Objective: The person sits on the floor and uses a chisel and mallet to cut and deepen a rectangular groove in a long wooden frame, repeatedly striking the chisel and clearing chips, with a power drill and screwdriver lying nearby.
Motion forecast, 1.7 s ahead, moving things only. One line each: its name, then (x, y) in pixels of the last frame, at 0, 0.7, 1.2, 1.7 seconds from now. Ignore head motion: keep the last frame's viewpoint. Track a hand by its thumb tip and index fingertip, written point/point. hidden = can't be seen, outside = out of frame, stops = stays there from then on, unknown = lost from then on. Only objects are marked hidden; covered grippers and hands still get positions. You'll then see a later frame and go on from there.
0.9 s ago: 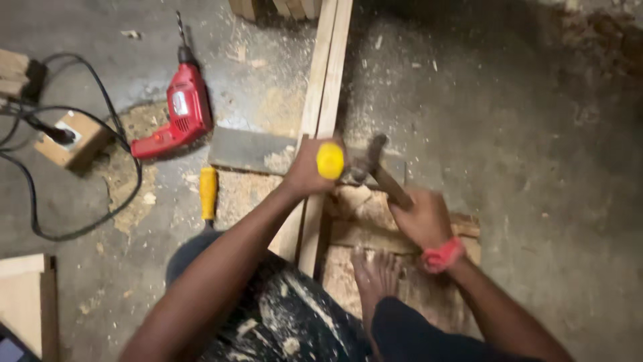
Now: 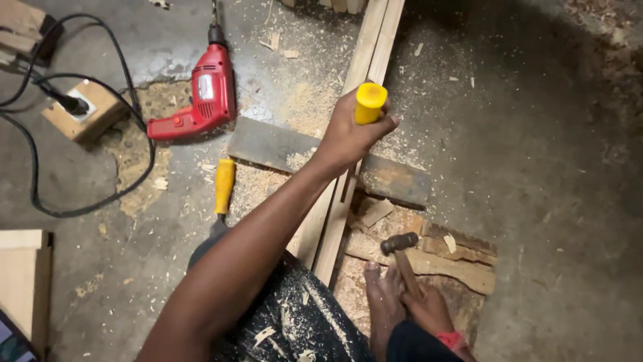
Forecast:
yellow-handled chisel: (366, 116) (363, 134) (296, 154) (303, 152)
left hand: (397, 123)/(386, 108) (390, 125)/(384, 121) (299, 122)/(273, 104) (236, 187)/(214, 183)

